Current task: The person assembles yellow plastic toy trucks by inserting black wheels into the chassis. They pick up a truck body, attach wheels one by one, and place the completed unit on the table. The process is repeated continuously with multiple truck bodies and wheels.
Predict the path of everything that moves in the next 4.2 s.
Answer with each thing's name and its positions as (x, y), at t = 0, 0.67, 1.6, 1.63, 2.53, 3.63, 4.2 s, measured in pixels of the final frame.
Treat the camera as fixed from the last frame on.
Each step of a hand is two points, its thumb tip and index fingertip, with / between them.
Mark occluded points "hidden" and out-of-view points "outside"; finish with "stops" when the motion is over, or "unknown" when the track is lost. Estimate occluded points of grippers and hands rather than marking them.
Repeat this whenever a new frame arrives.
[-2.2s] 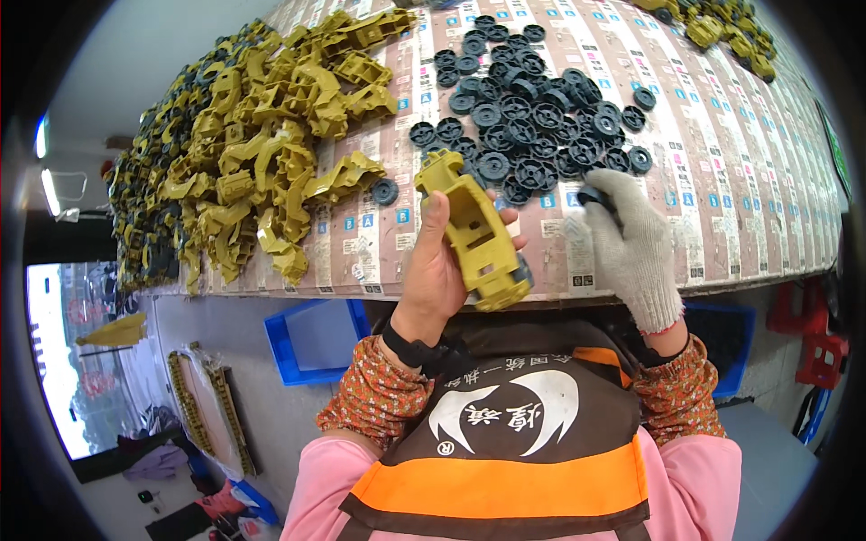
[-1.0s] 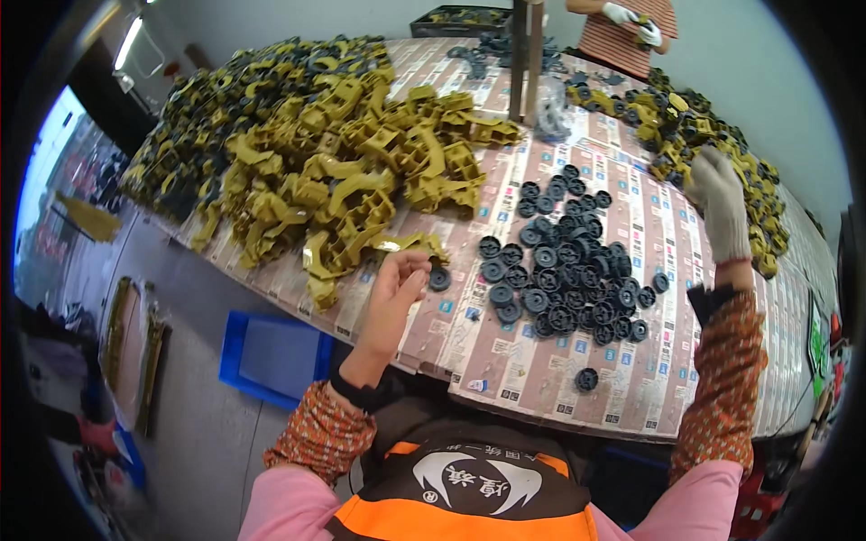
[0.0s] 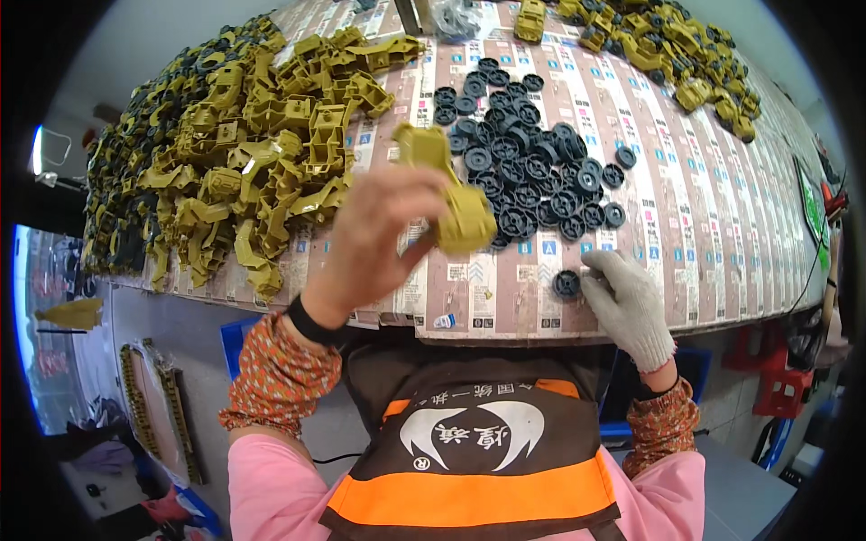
yellow toy truck body: (444, 189) (448, 267) (442, 260) (441, 260) (469, 298) (466, 291) (448, 286)
black plastic wheel: (566, 284) (566, 282) (556, 280) (554, 279) (508, 251) (489, 248) (461, 230)
black plastic wheel: (591, 215) (591, 215) (591, 215) (591, 215) (591, 215) (580, 227) (526, 287)
left hand: (433, 230)/(437, 208) (451, 253)/(423, 199) (444, 253)/(422, 211) (444, 251)/(422, 210) (476, 277)/(465, 241) (466, 256)/(466, 246) (451, 252)/(451, 240)
right hand: (593, 281)/(592, 262) (568, 293)/(572, 269) (555, 288)/(557, 267) (553, 289)/(554, 265) (507, 268)/(505, 242) (580, 224)/(591, 220) (527, 289)/(528, 273)

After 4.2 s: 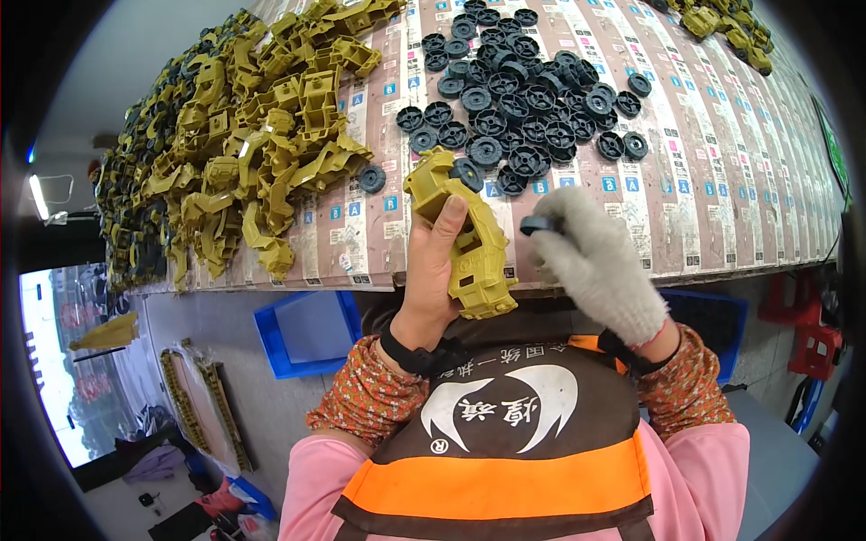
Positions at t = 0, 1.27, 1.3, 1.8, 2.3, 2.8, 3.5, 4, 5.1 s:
yellow toy truck body: (460, 235) (517, 277) (513, 281) (466, 224) (451, 248) (487, 254) (498, 258) (513, 260) (454, 224)
black plastic wheel: hidden hidden hidden (529, 160) (535, 163) (521, 192) (528, 198) hidden (441, 155)
black plastic wheel: hidden hidden hidden hidden hidden (539, 155) (539, 155) (539, 155) (517, 247)
left hand: (457, 198)/(460, 187) (540, 267)/(523, 189) (535, 263)/(521, 190) (444, 193)/(444, 165) (429, 196)/(460, 199) (493, 224)/(466, 171) (516, 241)/(473, 177) (537, 266)/(501, 189) (462, 188)/(401, 148)
right hand: (548, 233)/(548, 215) (572, 241)/(566, 182) (568, 254)/(556, 196) (551, 240)/(551, 222) (537, 174)/(546, 153) (527, 213)/(522, 182) (535, 216)/(530, 184) (551, 243)/(540, 205) (521, 260)/(516, 229)

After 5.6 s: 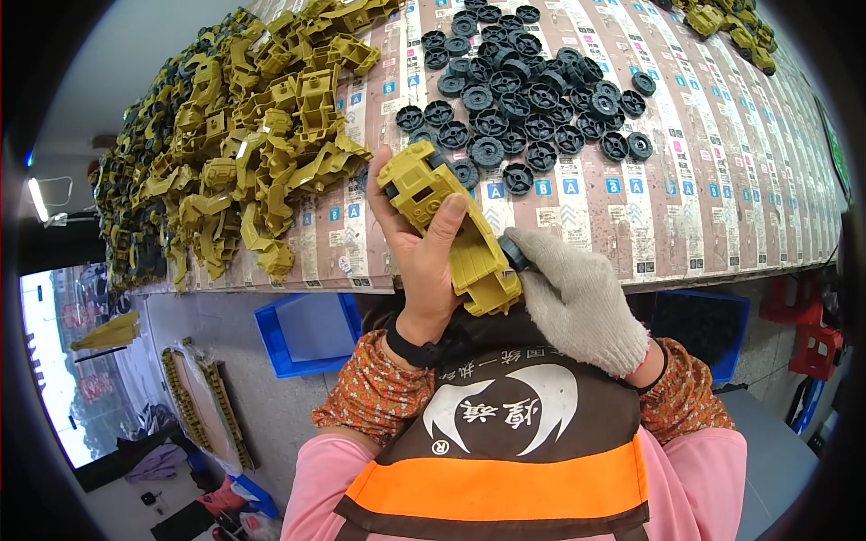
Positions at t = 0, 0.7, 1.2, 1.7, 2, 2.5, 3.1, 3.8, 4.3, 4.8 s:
yellow toy truck body: (451, 227) (488, 182) outside hidden hidden hidden hidden hidden hidden hidden
yellow toy truck body: (353, 54) (353, 54) (353, 54) (348, 58) (330, 61) (397, 136) (488, 226) (507, 245) (534, 248) (495, 229)
black plastic wheel: (639, 146) (639, 146) (639, 146) (639, 146) (638, 147) (640, 147) (563, 173) (545, 189) (527, 172) (508, 157)
left hand: (462, 198)/(389, 152) (493, 180)/(411, 126) (387, 163)/(375, 136) (350, 82)/(323, 53) (336, 88)/(299, 55) (323, 140)/(407, 101) (488, 194)/(510, 190) (527, 232)/(503, 190) (553, 259)/(523, 212) (501, 192)/(503, 189)
right hand: (527, 275)/(513, 236) (509, 258)/(521, 193) outside (636, 114)/(625, 97) (649, 147)/(641, 130) (650, 148)/(648, 130) (573, 188)/(558, 151) (557, 205)/(544, 168) (574, 246)/(566, 194) (614, 149)/(626, 141)

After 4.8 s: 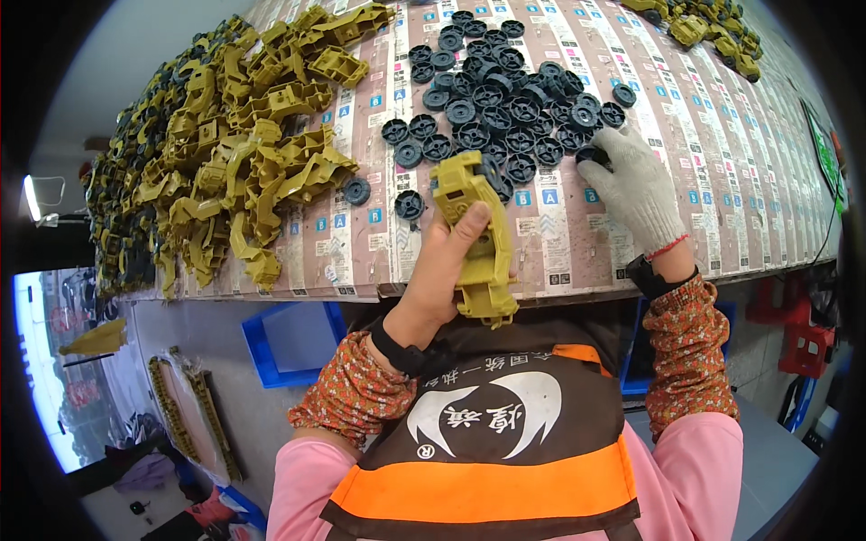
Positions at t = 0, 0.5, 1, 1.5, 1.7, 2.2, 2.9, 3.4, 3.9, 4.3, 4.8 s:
yellow toy truck body: (476, 239) (452, 220) (465, 223) (501, 262) (503, 261) (412, 240) (454, 259) (477, 262) (445, 250) (421, 232) (422, 225)
black plastic wheel: (489, 169) (449, 151) hidden hidden hidden hidden hidden hidden hidden hidden hidden
black plastic wheel: (590, 158) (512, 243) hidden hidden hidden hidden hidden hidden hidden hidden hidden
black plastic wheel: hidden (519, 169) (519, 169) (519, 169) (519, 169) (514, 170) (490, 203) (478, 205) (467, 206) (423, 176) (418, 175)
black plastic wheel: hidden hidden hidden hidden hidden hidden (521, 171) (521, 171) (520, 171) (507, 223) (490, 259)
left hand: (480, 203)/(484, 200) (450, 186)/(459, 183) (487, 213)/(457, 181) (521, 271)/(514, 222) (475, 248)/(495, 206) (411, 225)/(422, 196) (470, 243)/(440, 194) (503, 269)/(452, 201) (460, 227)/(427, 184) (417, 198)/(412, 183) (432, 204)/(379, 173)
right hand: (593, 160)/(605, 152) (518, 259)/(516, 227) (528, 290)/(507, 251) (551, 230)/(540, 182) (557, 253)/(554, 213) (515, 196)/(524, 192) (496, 217)/(493, 194) (518, 255)/(502, 212) (535, 168)/(533, 159) (514, 228)/(512, 194) (508, 275)/(495, 243)

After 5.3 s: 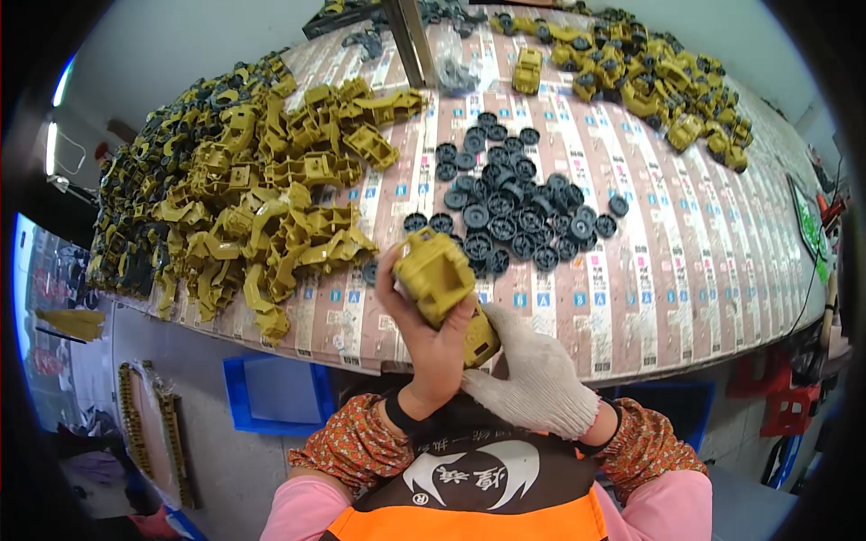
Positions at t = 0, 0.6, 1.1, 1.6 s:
yellow toy truck body: (447, 295) (583, 59) hidden hidden
yellow toy truck body: (371, 146) (371, 146) (371, 150) (353, 173)
yellow toy truck body: (392, 107) (392, 107) (392, 107) (426, 182)
left hand: (473, 296)/(401, 253) (349, 239)/(347, 219) (394, 163)/(395, 139) (312, 122)/(339, 114)
right hand: (476, 366)/(488, 310) (594, 53)/(596, 59) (584, 233)/(580, 213) (635, 211)/(630, 190)

